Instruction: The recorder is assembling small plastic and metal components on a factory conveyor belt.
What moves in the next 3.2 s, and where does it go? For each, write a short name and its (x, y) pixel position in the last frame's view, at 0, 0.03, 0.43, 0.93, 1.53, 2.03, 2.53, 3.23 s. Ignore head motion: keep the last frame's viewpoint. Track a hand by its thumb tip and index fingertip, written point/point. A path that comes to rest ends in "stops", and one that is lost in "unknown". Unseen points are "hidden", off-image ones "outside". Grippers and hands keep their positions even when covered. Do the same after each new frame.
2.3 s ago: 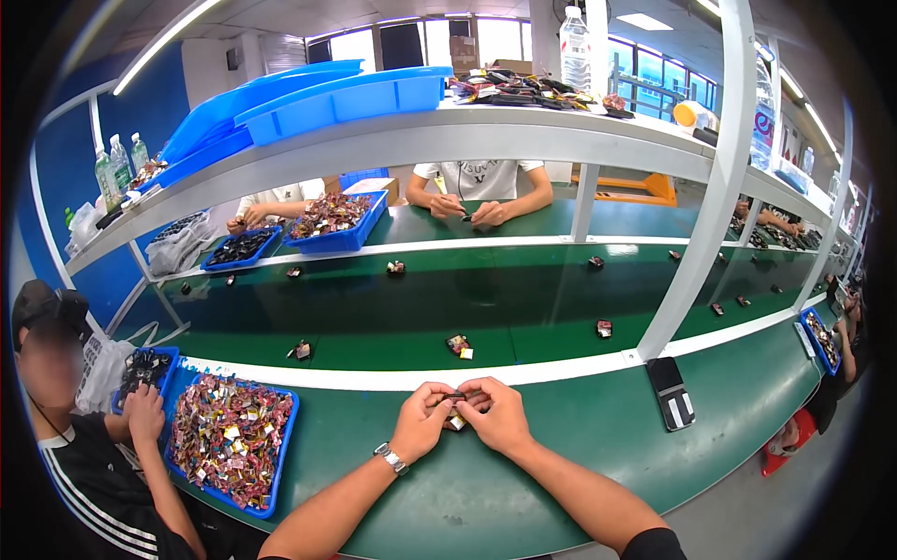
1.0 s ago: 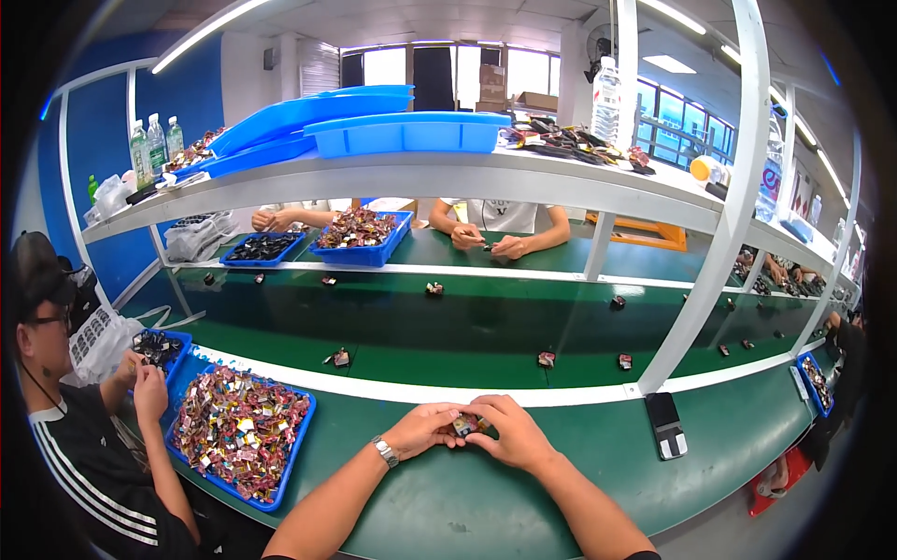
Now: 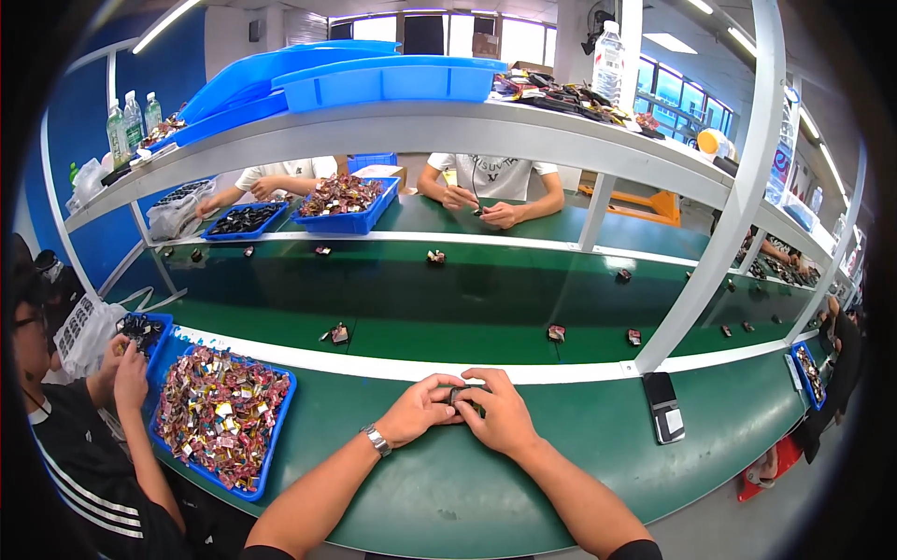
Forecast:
left hand: (451, 409)/(462, 385) (451, 409)/(463, 385) (449, 404)/(460, 387) (448, 398)/(455, 383) (447, 401)/(449, 394) (446, 395)/(453, 382) (441, 394)/(445, 382) (438, 394)/(439, 381)
right hand: (462, 405)/(461, 398) (462, 405)/(461, 398) (462, 410)/(460, 404) (457, 407)/(455, 398) (457, 407)/(456, 399) (453, 405)/(451, 397) (447, 407)/(443, 393) (449, 404)/(444, 391)

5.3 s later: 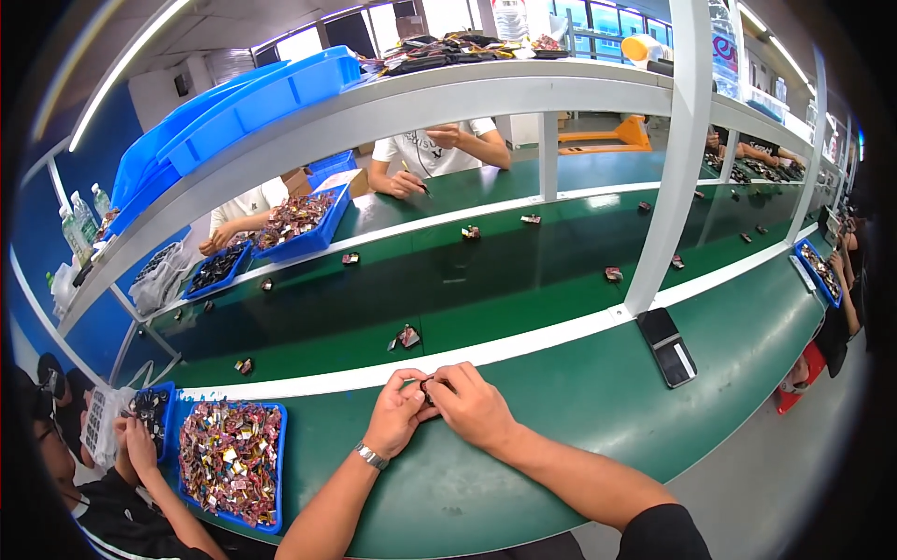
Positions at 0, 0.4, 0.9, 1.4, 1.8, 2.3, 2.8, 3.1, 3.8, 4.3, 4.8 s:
small black plastic part with wired circuit board: (428, 391) (423, 385) (440, 395) (495, 308) (523, 300) stops
small black plastic part with wired circuit board: (406, 337) (406, 337) (406, 337) (406, 337) (410, 339) (399, 424) (435, 408) (436, 402) (427, 409) (421, 403) (427, 397)
left hand: (422, 390)/(422, 377) (418, 386)/(417, 376) (433, 391)/(432, 382) (426, 382)/(426, 365) (423, 378)/(424, 371) (422, 378)/(448, 389) (423, 391)/(434, 376) (419, 394)/(427, 379) (430, 398)/(435, 384) (439, 405)/(445, 380) (437, 404)/(445, 385)
right hand: (439, 395)/(436, 389) (432, 396)/(429, 384) (442, 391)/(438, 378) (495, 299)/(501, 298) (446, 341)/(464, 306) (453, 416)/(434, 359) (450, 412)/(438, 396) (447, 414)/(446, 403) (448, 414)/(444, 407) (447, 405)/(447, 396) (451, 407)/(448, 400)

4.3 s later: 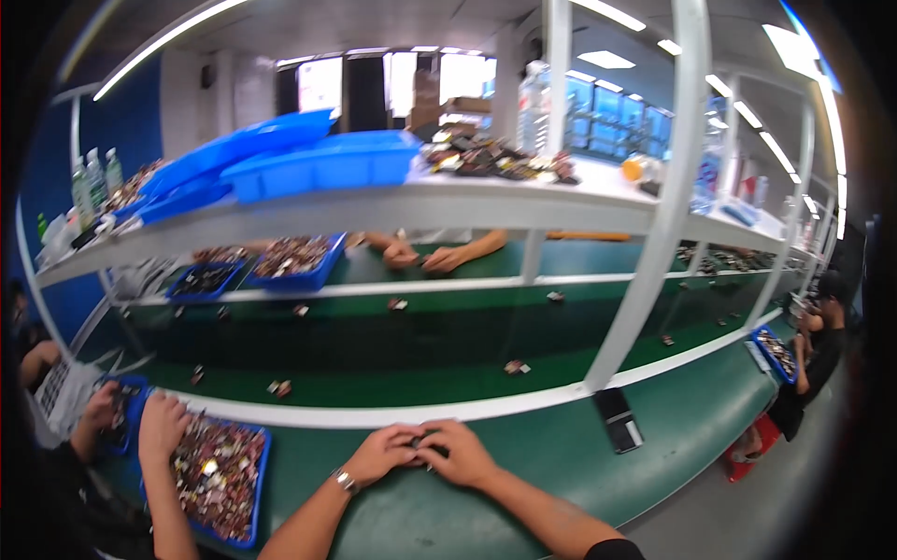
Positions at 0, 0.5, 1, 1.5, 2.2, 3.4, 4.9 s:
left hand: (412, 453)/(420, 432) (411, 452)/(420, 436) (405, 447)/(406, 433) (401, 446)/(401, 441) (413, 444)/(420, 431) (405, 445)/(407, 435) (404, 441)/(409, 430)

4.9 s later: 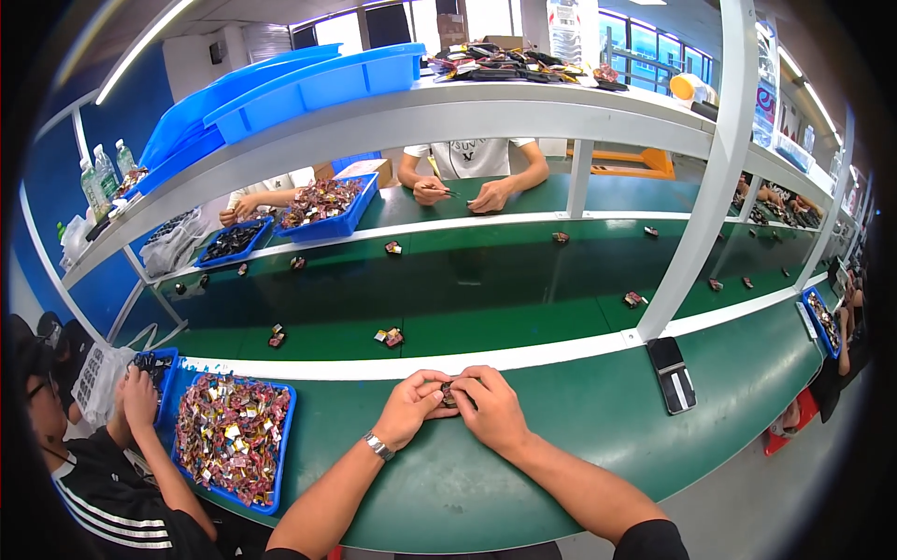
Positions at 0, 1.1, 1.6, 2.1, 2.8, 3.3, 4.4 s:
small black plastic part with wired circuit board: (448, 395) (459, 395) (471, 406) (458, 393) (587, 314) stops
small black plastic part with wired circuit board: (391, 337) (391, 337) (391, 337) (391, 337) (427, 337) (410, 422) (426, 402)
left hand: (442, 391)/(448, 378) (443, 393)/(450, 381) (443, 392)/(445, 382) (443, 391)/(444, 376) (445, 386)/(449, 384) (447, 386)/(465, 385) (449, 398)/(459, 377)
right hand: (458, 392)/(458, 386) (456, 397)/(457, 391) (454, 393)/(453, 382) (476, 374)/(475, 363) (441, 343)/(458, 314) (466, 415)/(456, 376) (467, 404)/(464, 395)

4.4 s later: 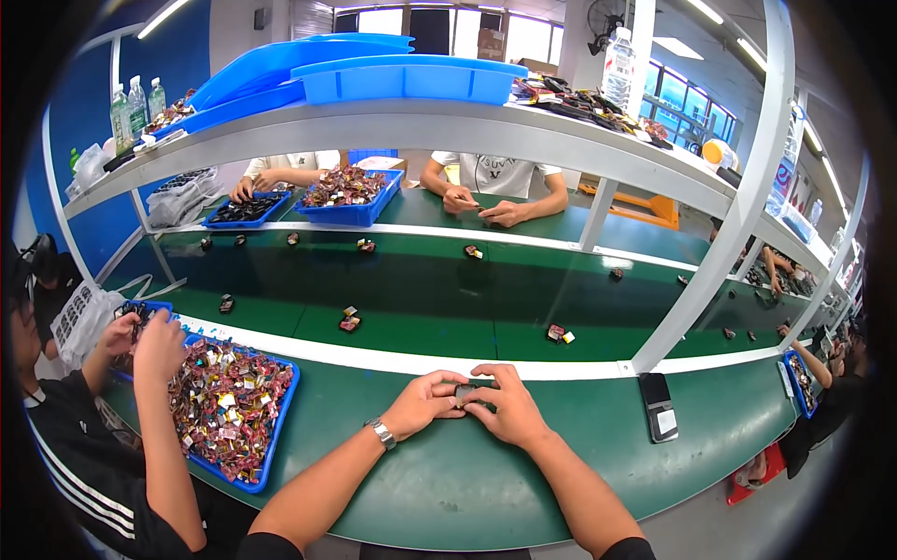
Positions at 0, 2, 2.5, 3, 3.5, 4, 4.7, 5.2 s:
small black plastic part with wired circuit board: (467, 393) (466, 392) (462, 393) (460, 392) (460, 394) (458, 398) (503, 342) (533, 330)
small black plastic part with wired circuit board: (349, 321) (349, 321) (349, 321) (349, 321) (349, 321) (349, 321) (349, 321) (432, 326)
left hand: (453, 399)/(465, 381) (449, 393)/(456, 382) (447, 389)/(453, 378) (448, 390)/(456, 379) (451, 388)/(457, 381) (451, 390)/(454, 383) (451, 388)/(454, 370) (427, 368)/(430, 365)
right hand: (471, 408)/(470, 399) (463, 402)/(457, 392) (460, 399)/(457, 387) (463, 397)/(463, 386) (462, 396)/(461, 386) (465, 390)/(466, 381) (507, 334)/(512, 330) (431, 336)/(463, 321)

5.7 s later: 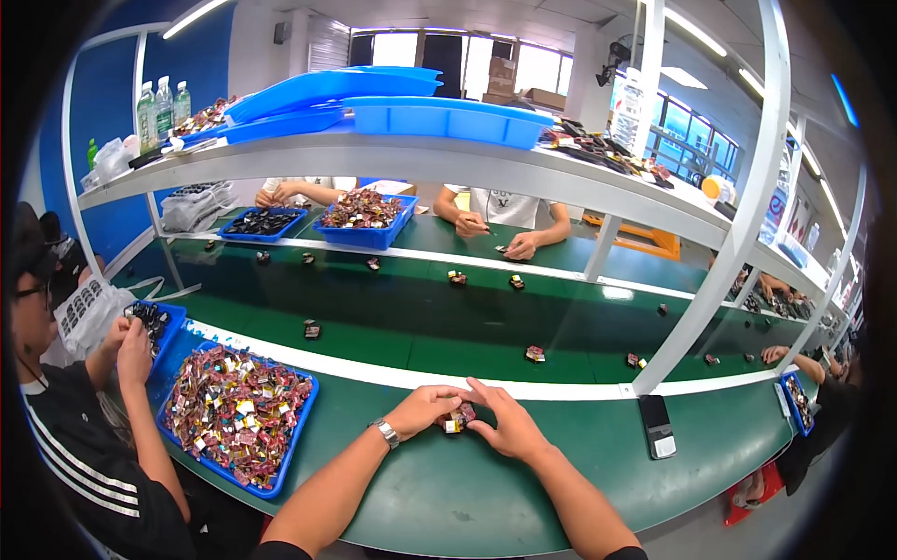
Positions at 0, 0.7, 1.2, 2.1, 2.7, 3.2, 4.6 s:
small black plastic part with wired circuit board: (458, 417) (516, 399) (519, 395) (532, 398) (536, 395) (536, 389) (529, 383)
right hand: (472, 425)/(472, 382) (477, 410)/(476, 400) (478, 416)/(481, 409) (474, 420)/(474, 414) (469, 417)/(468, 408) (468, 416)/(465, 406) (474, 407)/(473, 401)

